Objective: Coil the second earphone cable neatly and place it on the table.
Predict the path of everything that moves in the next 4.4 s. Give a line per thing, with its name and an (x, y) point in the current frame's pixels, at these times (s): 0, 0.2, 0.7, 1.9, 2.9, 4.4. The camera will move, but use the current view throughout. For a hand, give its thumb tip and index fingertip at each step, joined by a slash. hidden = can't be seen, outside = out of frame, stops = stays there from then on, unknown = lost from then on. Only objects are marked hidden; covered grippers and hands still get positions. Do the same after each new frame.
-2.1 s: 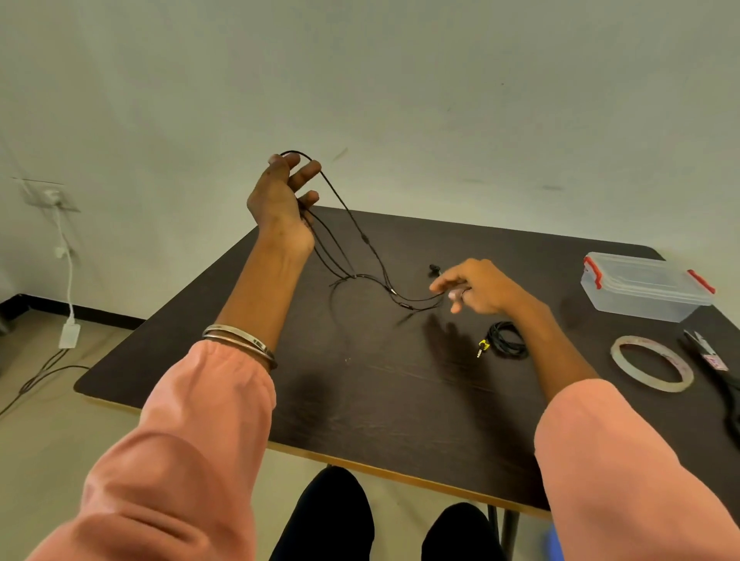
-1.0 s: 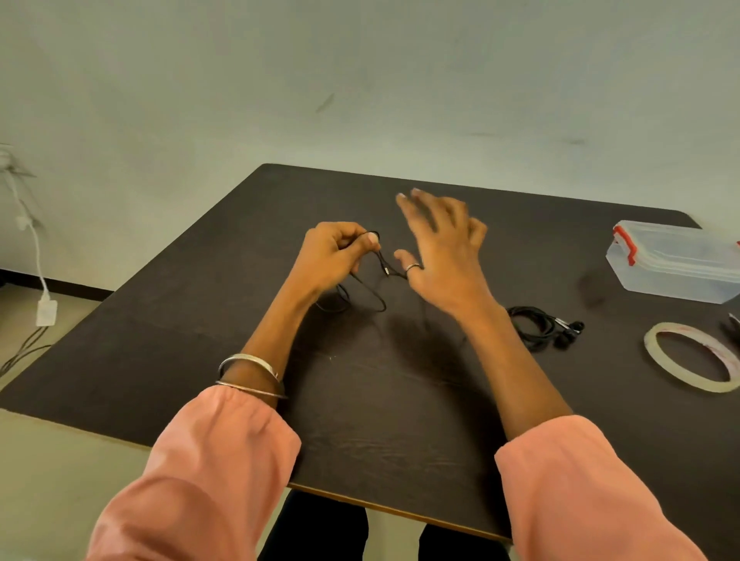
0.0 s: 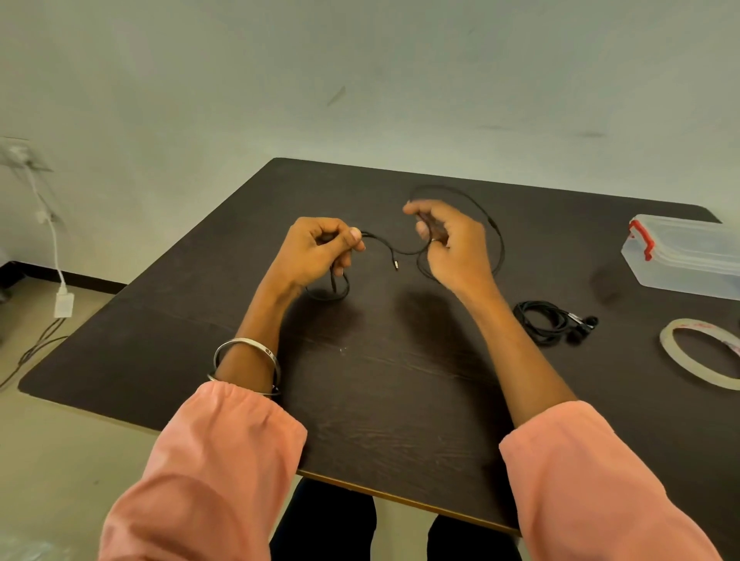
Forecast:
black earphones with plain plug: (414, 248) (411, 264) (417, 250) (414, 254) (421, 256) (429, 250)
left hand: (356, 229)/(359, 248) (363, 229)/(364, 245) (376, 251)/(374, 259) (386, 236)/(384, 256) (308, 199)/(316, 220) (362, 238)/(359, 209)
right hand: (428, 231)/(408, 209) (458, 245)/(431, 204) (465, 219)/(451, 220) (397, 244)/(386, 249) (383, 321)/(383, 214) (369, 276)/(372, 283)

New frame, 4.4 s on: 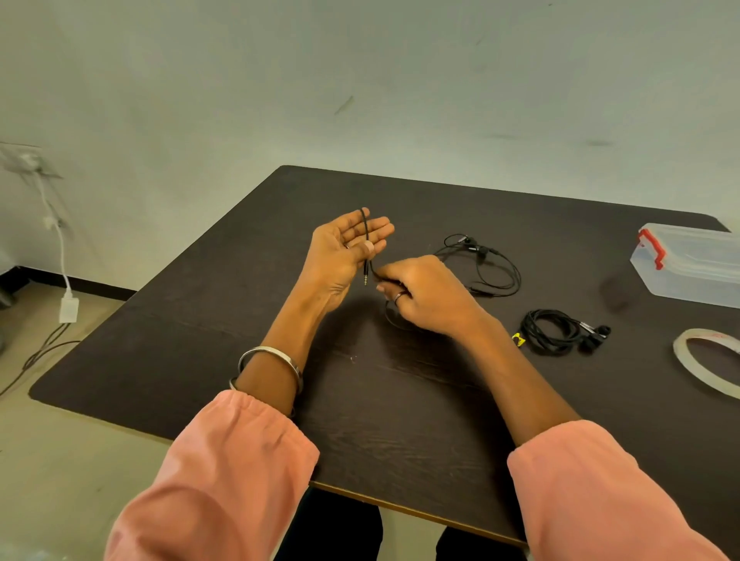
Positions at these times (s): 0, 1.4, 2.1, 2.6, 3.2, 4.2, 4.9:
black earphones with plain plug: (439, 259) (437, 256) (424, 285) (422, 270) (425, 261) (432, 254) (411, 261)
left hand: (373, 247)/(369, 217) (377, 239)/(378, 204) (398, 280)/(426, 257) (399, 248)/(425, 243) (364, 240)/(385, 229) (406, 249)/(436, 242) (378, 249)/(392, 246)
right hand: (380, 285)/(383, 291) (388, 271)/(381, 273) (420, 250)/(423, 250) (435, 240)/(430, 243) (386, 285)/(391, 288) (470, 225)/(462, 233) (391, 280)/(389, 277)

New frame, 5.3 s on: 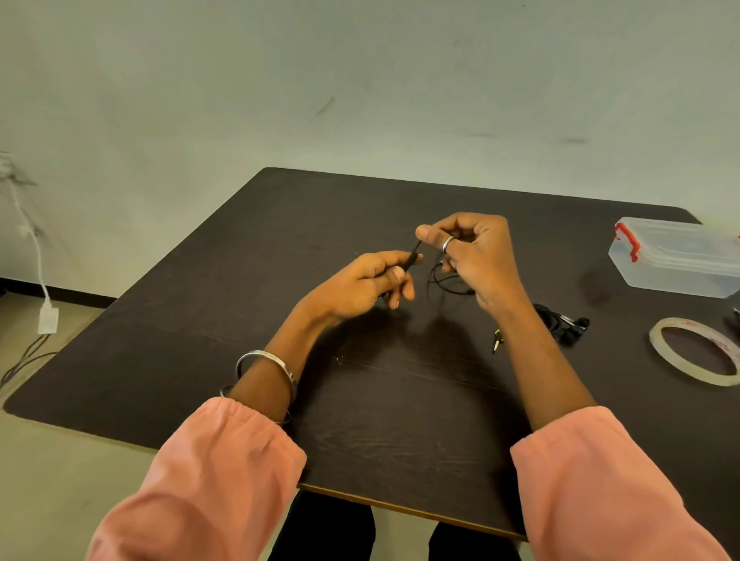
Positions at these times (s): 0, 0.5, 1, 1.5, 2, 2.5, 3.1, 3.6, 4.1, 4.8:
black earphones with plain plug: (414, 266) (405, 253) (372, 249) (356, 251) (405, 264) (409, 263) (349, 230) (351, 248) (401, 278) (400, 262)
left hand: (398, 270)/(420, 259) (384, 238)/(413, 237) (348, 225)/(365, 214) (336, 225)/(349, 216) (392, 265)/(416, 254) (391, 245)/(417, 252) (318, 205)/(348, 204) (343, 229)/(355, 221) (394, 254)/(410, 276) (385, 231)/(393, 247)
right hand: (419, 225)/(424, 236) (430, 225)/(422, 243) (384, 280)/(377, 265) (365, 289)/(361, 280) (423, 231)/(414, 230) (429, 223)/(430, 223) (404, 250)/(397, 252) (380, 284)/(376, 282) (398, 257)/(401, 262) (410, 244)/(410, 220)

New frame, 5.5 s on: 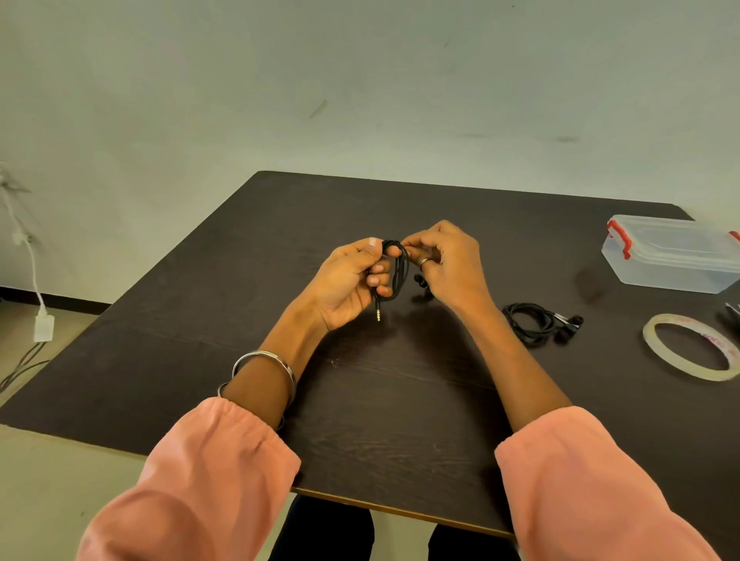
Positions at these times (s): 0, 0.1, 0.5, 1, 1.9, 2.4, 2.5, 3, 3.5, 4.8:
black earphones with plain plug: (394, 271) (392, 269) (387, 269) (381, 268) (388, 258) (379, 264) (376, 265) (380, 265) (382, 265) (394, 273)
left hand: (379, 241)/(399, 253) (378, 242)/(398, 251) (377, 244)/(391, 251) (375, 240)/(390, 248) (375, 232)/(379, 230) (369, 231)/(379, 239) (364, 227)/(375, 237) (369, 229)/(378, 240) (368, 231)/(378, 241) (382, 245)/(389, 265)
right hand: (414, 252)/(401, 242) (411, 253)/(400, 240) (409, 265)/(394, 252) (384, 267)/(380, 260) (380, 256)/(395, 222) (377, 266)/(395, 229) (374, 275)/(393, 224) (388, 266)/(395, 233) (386, 269)/(390, 229) (399, 255)/(390, 246)

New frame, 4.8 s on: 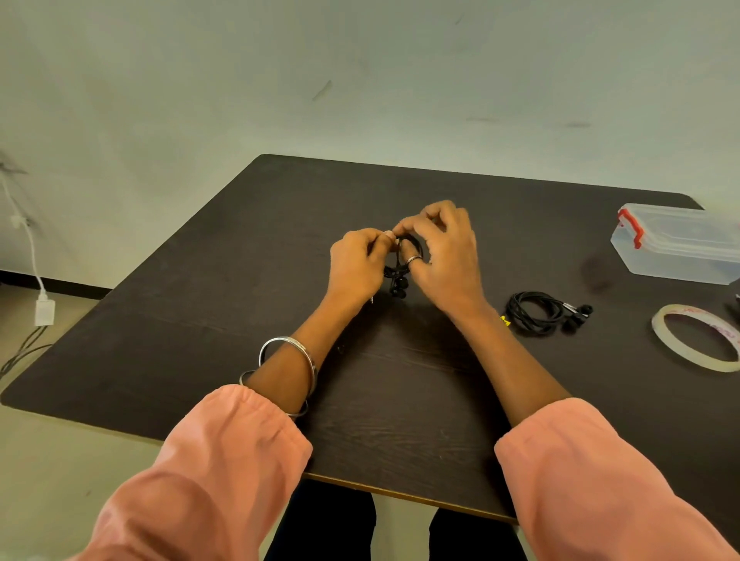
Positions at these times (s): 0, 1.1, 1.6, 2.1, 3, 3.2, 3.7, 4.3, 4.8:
black earphones with plain plug: (401, 260) (383, 242) (383, 238) (390, 253) (406, 253) (406, 267) (409, 316) (401, 322) (401, 322)
left hand: (389, 231)/(396, 251) (365, 207)/(365, 215) (371, 206)/(364, 211) (371, 223)/(378, 229) (384, 230)/(396, 248) (384, 247)/(397, 251) (392, 288)/(407, 296) (398, 291)/(383, 282) (385, 309)/(384, 282)
right hand: (406, 241)/(397, 232) (392, 236)/(385, 228) (401, 229)/(386, 225) (420, 252)/(399, 246) (428, 252)/(422, 239) (428, 261)/(419, 251) (431, 299)/(426, 299) (415, 304)/(420, 305) (412, 301)/(415, 298)

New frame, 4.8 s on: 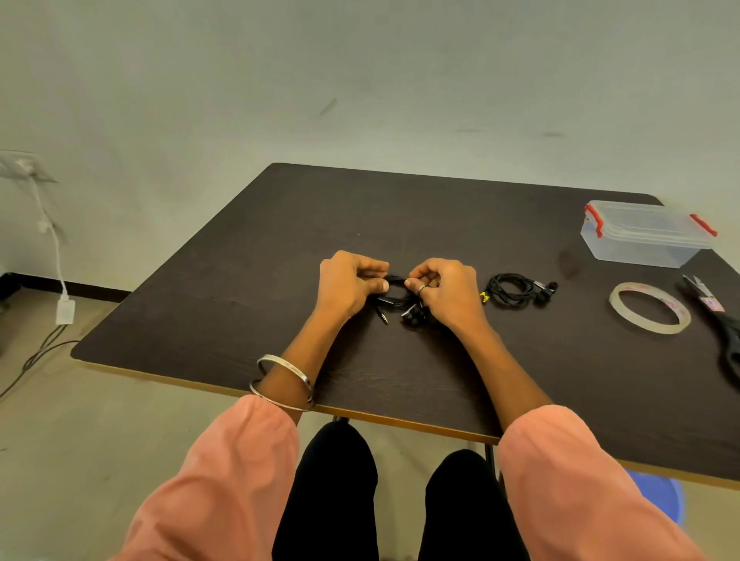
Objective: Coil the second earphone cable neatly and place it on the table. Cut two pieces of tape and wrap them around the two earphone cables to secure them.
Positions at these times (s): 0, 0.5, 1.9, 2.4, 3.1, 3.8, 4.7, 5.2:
roll of clear tape: (650, 308) (650, 308) (568, 257) (471, 224) (438, 234) (429, 248) (446, 247) (457, 252)
left hand: (384, 288)/(383, 265) (384, 265)/(384, 260) (558, 253)/(553, 248) (459, 220)/(458, 228) (428, 238)/(421, 224) (412, 258)/(407, 252) (409, 256)/(411, 242) (409, 259)/(409, 242)
right hand: (407, 280)/(410, 279) (416, 261)/(417, 279) (577, 275)/(567, 262) (476, 235)/(468, 226) (439, 247)/(433, 238) (442, 255)/(430, 248) (473, 255)/(459, 255) (465, 259)/(461, 252)

